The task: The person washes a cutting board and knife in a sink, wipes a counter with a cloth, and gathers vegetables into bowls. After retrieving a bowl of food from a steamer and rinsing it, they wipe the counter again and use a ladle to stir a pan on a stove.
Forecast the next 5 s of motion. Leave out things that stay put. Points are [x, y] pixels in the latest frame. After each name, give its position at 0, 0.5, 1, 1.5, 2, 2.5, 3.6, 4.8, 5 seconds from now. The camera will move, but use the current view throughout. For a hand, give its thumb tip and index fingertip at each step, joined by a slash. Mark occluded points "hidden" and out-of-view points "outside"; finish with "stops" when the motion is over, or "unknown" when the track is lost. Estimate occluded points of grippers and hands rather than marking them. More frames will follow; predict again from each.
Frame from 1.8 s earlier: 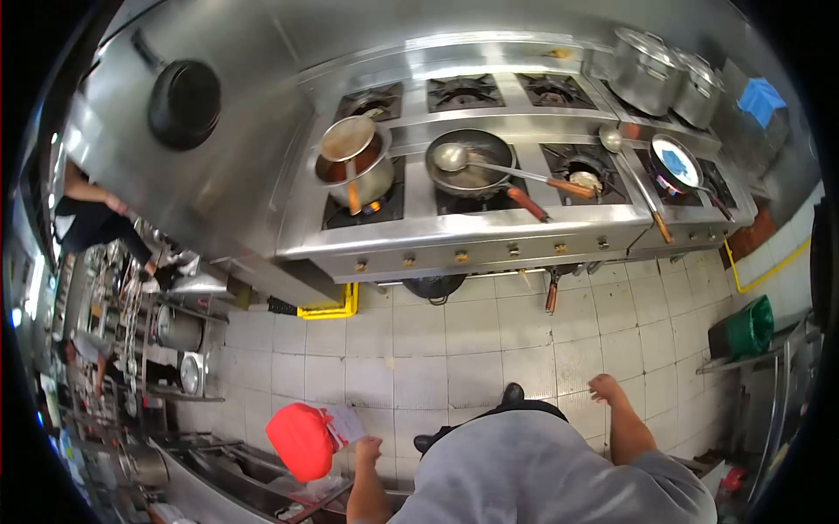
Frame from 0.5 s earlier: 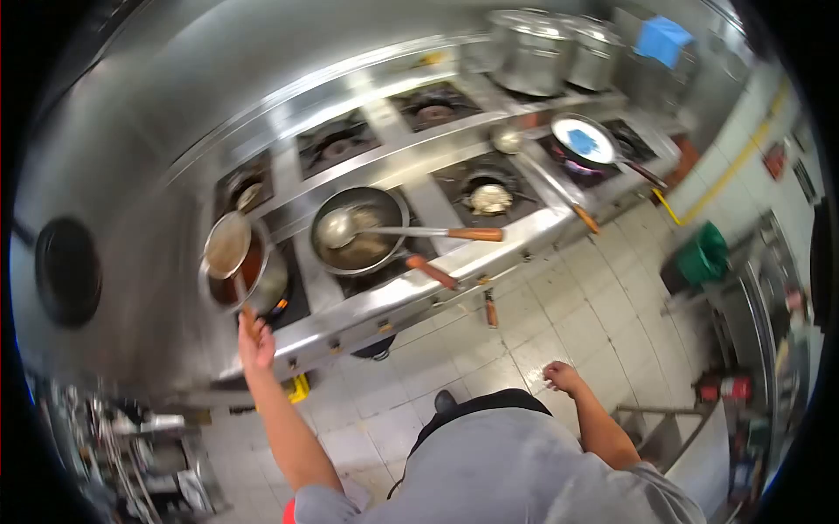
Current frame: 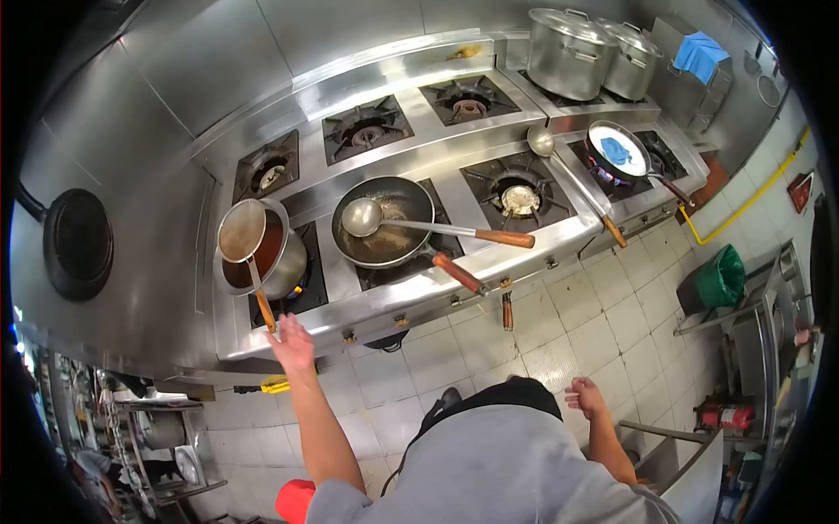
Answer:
black wok with reddish wooden handle: [384, 223] [384, 223] [382, 223] [448, 217] [632, 267] [680, 316] [741, 183] [611, 339] [558, 326]
long steel ladle with wooden handle: [435, 228] [437, 228] [456, 245] [629, 304] [661, 394] [688, 409] [700, 390] [678, 395] [664, 401]
left hand: [268, 326]/[287, 310] [458, 276]/[473, 275] [457, 268]/[453, 279] [503, 324]/[501, 320] [638, 364]/[635, 357] [687, 351]/[685, 350] [736, 218]/[734, 210] [630, 377]/[628, 378] [584, 376]/[578, 377]
right hand: [573, 377]/[572, 377] [510, 219]/[497, 227] [533, 270]/[527, 262] [647, 378]/[652, 383] [645, 444]/[643, 450] [677, 443]/[676, 446] [703, 406]/[699, 410] [685, 406]/[685, 410] [669, 413]/[669, 416]

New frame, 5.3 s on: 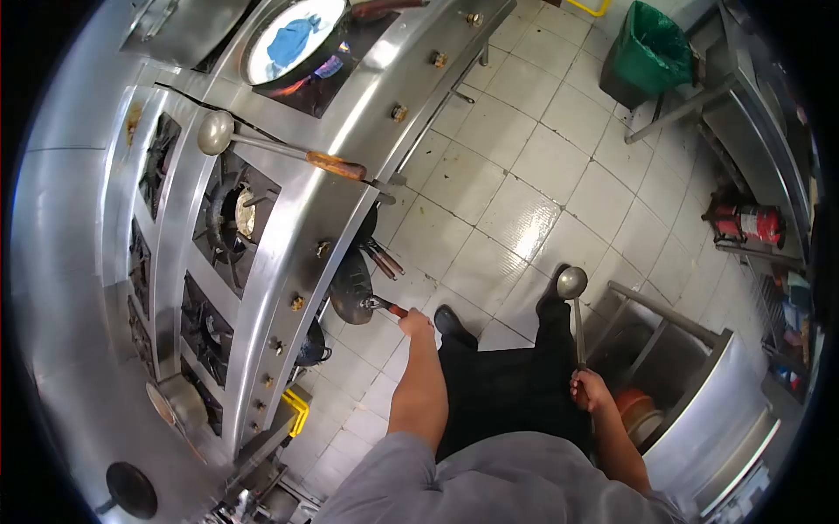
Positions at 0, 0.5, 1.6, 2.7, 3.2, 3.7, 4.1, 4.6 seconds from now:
long steel ladle with wooden handle: [578, 333] [540, 346] [457, 324] [311, 422] outside outside hidden hidden
left hand: [415, 305]/[412, 308] [360, 252]/[354, 255] [446, 451]/[444, 446] [448, 498]/[454, 493] [407, 508]/[412, 503] outside [353, 506]/[358, 500] [322, 491]/[325, 485]
right hand: [576, 372]/[577, 373] [541, 396]/[541, 394] [515, 339]/[518, 325] [308, 415]/[306, 412] outside outside outside outside

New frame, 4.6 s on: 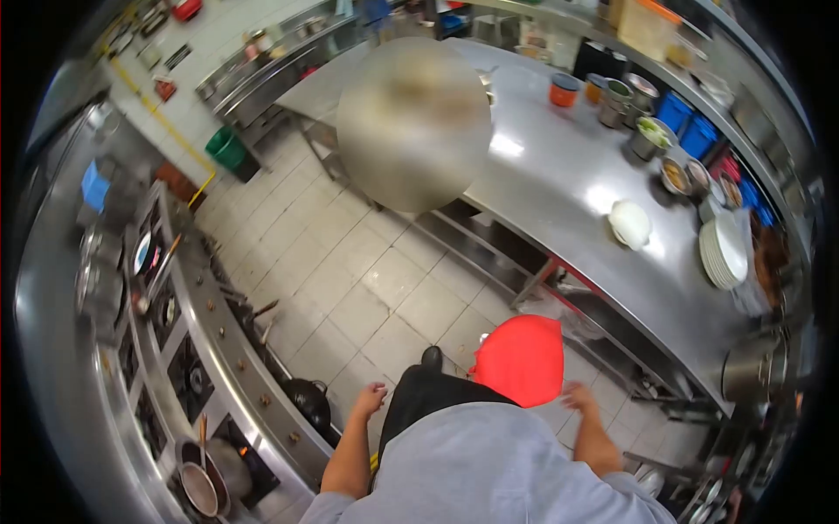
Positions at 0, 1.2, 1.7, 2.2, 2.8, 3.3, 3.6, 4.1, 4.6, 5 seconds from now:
left hand: [384, 388]/[384, 385] [306, 337]/[307, 340] [263, 258]/[267, 262] [242, 249]/[241, 252] [232, 207]/[234, 214] [228, 203]/[232, 210] [218, 220]/[223, 226] [204, 233]/[211, 238] [215, 202]/[218, 207] [177, 241]/[181, 247]
right hand: [565, 386]/[562, 386] [425, 255]/[426, 257] [326, 168]/[328, 168] [305, 157]/[308, 160] [272, 138]/[276, 141] [241, 137]/[243, 139] [216, 153]/[218, 157] [217, 153]/[220, 154] [208, 162]/[210, 163] [189, 176]/[191, 178]

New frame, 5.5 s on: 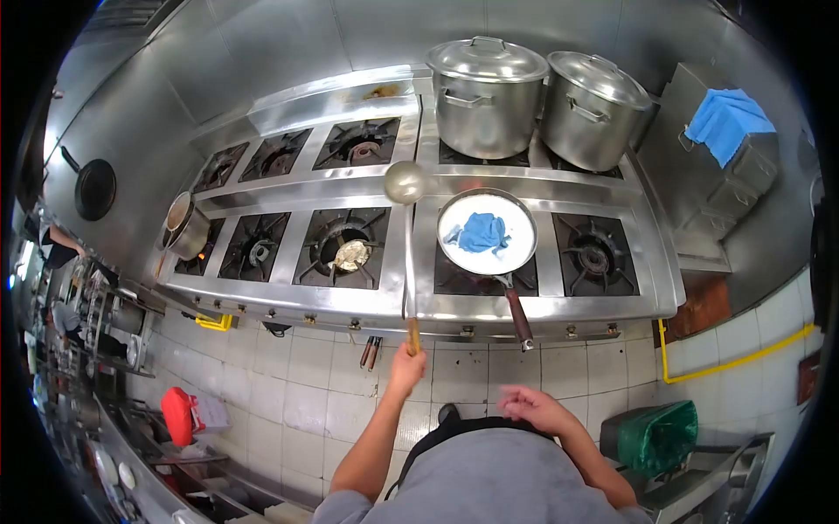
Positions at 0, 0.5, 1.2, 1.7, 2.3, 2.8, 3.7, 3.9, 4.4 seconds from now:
long steel ladle with amber wooden handle: [409, 259] [540, 269] [549, 272] [544, 255] [553, 274] [546, 294] [542, 242] [529, 248] [556, 270]
left hand: [426, 348]/[421, 348] [502, 410]/[495, 406] [513, 440]/[506, 439] [512, 442]/[506, 441] [521, 433]/[513, 432] [506, 437]/[498, 436] [517, 443]/[510, 443] [534, 429]/[522, 430] [518, 442]/[512, 439]
right hand: [509, 403]/[501, 389] [550, 325]/[553, 292] [569, 303]/[559, 289] [562, 285]/[556, 272] [577, 316]/[566, 289] [583, 331]/[574, 298] [568, 272]/[561, 248] [558, 273]/[550, 251] [601, 301]/[591, 272]

